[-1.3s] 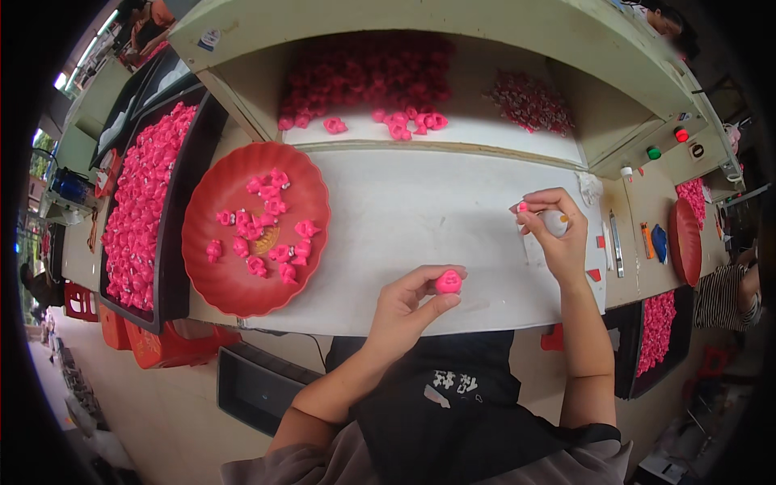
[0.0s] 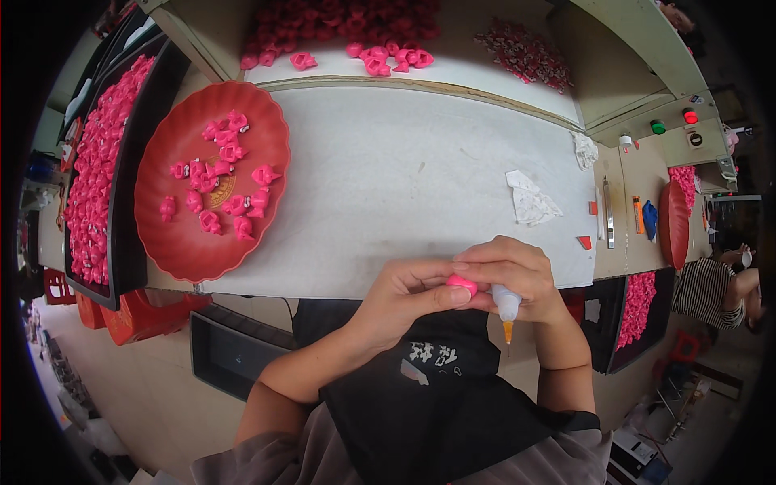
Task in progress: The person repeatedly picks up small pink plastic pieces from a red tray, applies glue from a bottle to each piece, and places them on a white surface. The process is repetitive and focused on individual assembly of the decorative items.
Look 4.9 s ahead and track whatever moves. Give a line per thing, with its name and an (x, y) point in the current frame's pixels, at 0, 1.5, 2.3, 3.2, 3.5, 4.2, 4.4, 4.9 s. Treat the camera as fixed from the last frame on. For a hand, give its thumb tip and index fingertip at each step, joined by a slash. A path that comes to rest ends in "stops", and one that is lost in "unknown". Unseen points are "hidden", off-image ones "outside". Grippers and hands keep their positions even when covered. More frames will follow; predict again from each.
glue bottle with orange nozzle: (506, 303) (467, 242) (543, 234) (528, 304) (519, 304) (519, 307) (525, 292) (520, 31)
pink plastic toy figure: hidden hidden (439, 134) (433, 257) (436, 262) (439, 264) (434, 259) (417, 225)
left hand: (464, 290)/(482, 274) (254, 180)/(251, 148) (453, 151)/(456, 133) (440, 276)/(446, 244) (445, 278)/(450, 246) (444, 281)/(454, 251) (440, 275)/(449, 247) (421, 241)/(428, 217)
right hand: (460, 302)/(458, 268) (423, 248)/(419, 194) (531, 247)/(539, 211) (487, 326)/(539, 292) (482, 323)/(528, 291) (480, 327)/(529, 293) (490, 313)/(532, 276) (513, 37)/(512, 23)

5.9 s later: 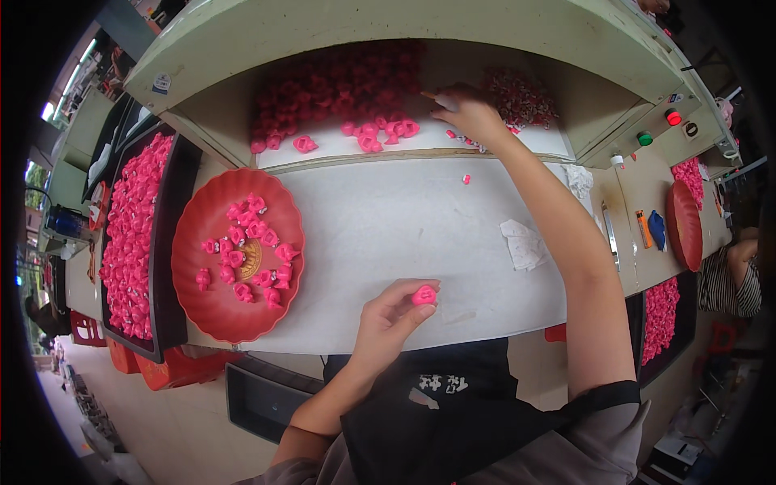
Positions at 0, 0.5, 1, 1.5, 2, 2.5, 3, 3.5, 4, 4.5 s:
glue bottle with orange nozzle: (447, 101) (509, 195) (510, 302) (491, 331) (495, 345) (497, 351) (490, 336) (497, 320) (523, 293) (535, 284)
pink plastic toy figure: (424, 296) (418, 299) (438, 313) (442, 317) (456, 335) (455, 343) (450, 334) (433, 319) hidden hidden
tiny pink and white eye piece: hidden (477, 194) (471, 302) (446, 311) hidden hidden hidden (441, 319) hidden hidden
left hand: (430, 307)/(433, 287) (424, 314)/(428, 291) (447, 327)/(445, 301) (450, 330)/(452, 309) (458, 338)/(468, 326) (462, 349)/(473, 334) (456, 339)/(466, 325) (437, 325)/(434, 304) (370, 164)/(379, 137) (441, 111)/(439, 91)
right hand: (436, 111)/(438, 93) (477, 202)/(476, 192) (471, 309)/(471, 299) (454, 331)/(451, 313) (459, 347)/(456, 322) (467, 352)/(456, 334) (457, 339)/(448, 324) (462, 313)/(465, 291) (490, 289)/(495, 268) (524, 296)/(534, 261)

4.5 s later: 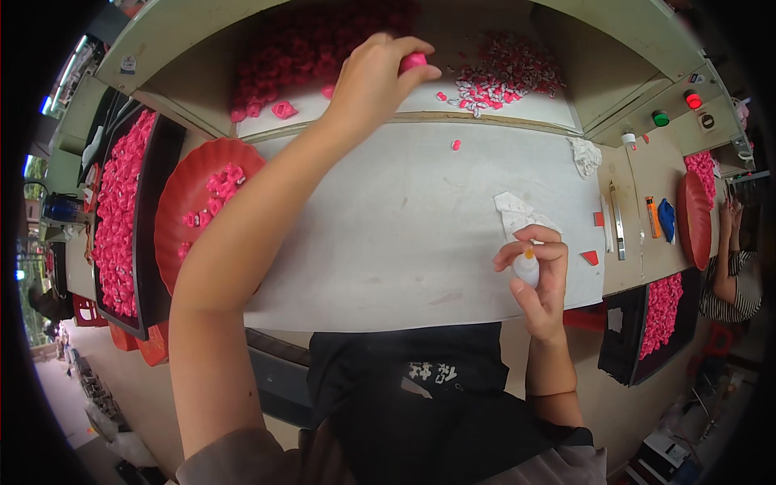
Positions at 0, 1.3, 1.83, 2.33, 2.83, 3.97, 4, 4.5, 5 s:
glue bottle with orange nozzle: (526, 268) (487, 361) (485, 364) (527, 189) (469, 142) (450, 330) (452, 330) (465, 332) (476, 343)
pink plastic toy figure: (413, 63) (416, 306) (420, 310) (372, 275) (379, 276) (415, 303) (416, 302) (427, 318) (435, 333)
tiny pink and white eye piece: (456, 144) (456, 144) (456, 144) (456, 144) (451, 143) (421, 296) (422, 296) hidden hidden
left hand: (421, 70)/(419, 49) (420, 318)/(424, 289) (425, 322)/(429, 293) (380, 292)/(384, 261) (385, 292)/(388, 262) (420, 314)/(429, 290) (421, 315)/(431, 291) (428, 327)/(446, 307) (440, 344)/(454, 324)
right hand: (513, 280)/(526, 242) (449, 376)/(491, 355) (446, 384)/(491, 356) (506, 199)/(513, 171) (451, 149)/(463, 138) (436, 313)/(421, 295) (438, 312)/(422, 294) (430, 331)/(424, 304) (442, 345)/(431, 323)

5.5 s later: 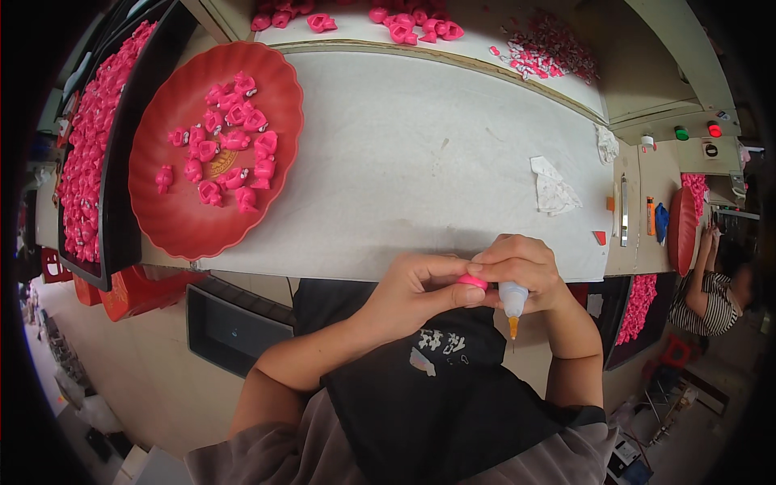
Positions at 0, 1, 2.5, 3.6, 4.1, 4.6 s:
glue bottle with orange nozzle: (513, 297) (567, 241) (517, 277) (582, 236) (554, 225) (501, 230)
pink plastic toy figure: (472, 281) (466, 259) (461, 266) (460, 253) (305, 199) (443, 232)
tiny pink and white eye piece: hidden (476, 264) hidden (468, 248) (464, 244) (460, 238)
crumpled white tissue: (553, 188) (553, 188) (481, 246) (521, 192) stops
left hand: (479, 294)/(493, 276) (468, 274)/(481, 245) (465, 280)/(455, 251) (456, 268)/(459, 221) (312, 212)/(305, 180) (441, 233)/(450, 216)
right hand: (470, 298)/(472, 272) (533, 229)/(543, 204) (483, 283)/(487, 260) (559, 218)/(572, 200) (530, 215)/(538, 196) (463, 248)/(463, 226)

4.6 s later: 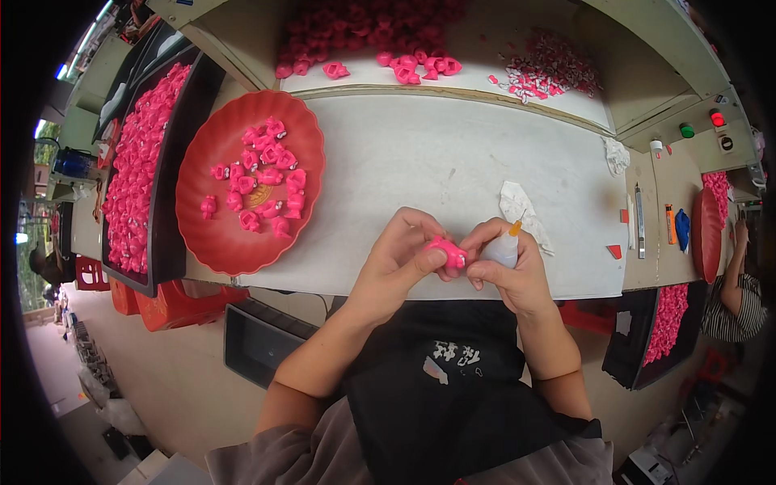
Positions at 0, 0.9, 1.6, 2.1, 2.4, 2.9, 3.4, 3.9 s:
glue bottle with orange nozzle: (502, 250) (501, 279) (519, 271) (527, 264) (527, 263) (524, 238) (576, 234) (528, 239)
pink plastic toy figure: (447, 253) (456, 266) (453, 271) (472, 417) (468, 444) (437, 237) (436, 220) (461, 242)
crumpled white tissue: (521, 211) (521, 211) (521, 211) (521, 211) (521, 211) (519, 201) (561, 195) (569, 203)
left hand: (444, 254)/(453, 239) (467, 284)/(468, 249) (467, 286)/(470, 256) (482, 457)/(494, 430) (480, 478)/(494, 471) (452, 255)/(452, 222) (454, 239)/(447, 198) (468, 264)/(467, 223)
right hand: (467, 268)/(467, 248) (465, 285)/(466, 273) (484, 276)/(487, 259) (491, 269)/(495, 254) (492, 267)/(496, 251) (518, 238)/(518, 219) (555, 227)/(578, 199) (488, 248)/(492, 225)

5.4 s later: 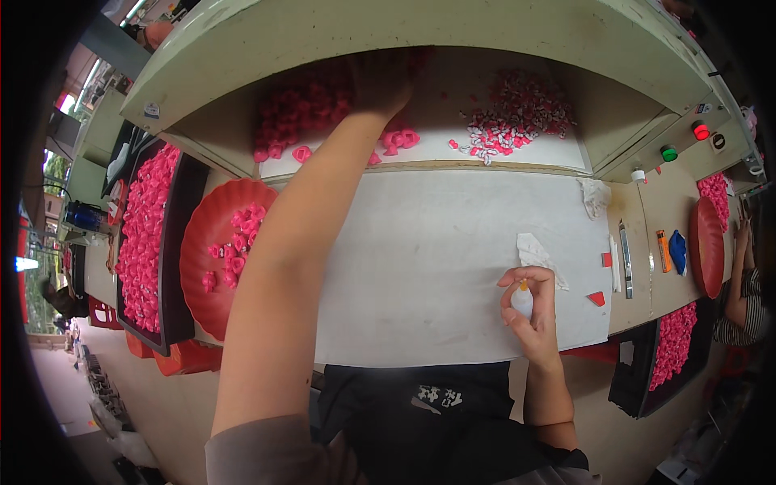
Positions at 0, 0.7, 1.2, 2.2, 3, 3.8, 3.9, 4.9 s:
glue bottle with orange nozzle: (521, 302) (552, 340) (490, 404) (484, 404) (483, 132) (474, 348) (473, 352) (477, 378)
pink plastic toy figure: hidden (420, 317) (428, 342) (436, 346) (395, 310) (418, 334) (421, 335) (438, 358)
tiny pink and white eye piece: (453, 144) (453, 144) (453, 144) (453, 144) (457, 141) (423, 332) (424, 334) hidden
left hand: (419, 63)/(406, 39) (417, 328)/(431, 300) (429, 358)/(437, 328) (436, 362)/(446, 335) (394, 323)/(407, 300) (428, 348)/(429, 320) (429, 347)/(430, 320) (440, 368)/(453, 348)
right hand: (508, 313)/(518, 274) (538, 355)/(566, 325) (453, 420)/(501, 397) (446, 419)/(496, 398) (470, 141)/(477, 122) (432, 339)/(430, 329) (435, 341)/(431, 328) (440, 370)/(434, 348)

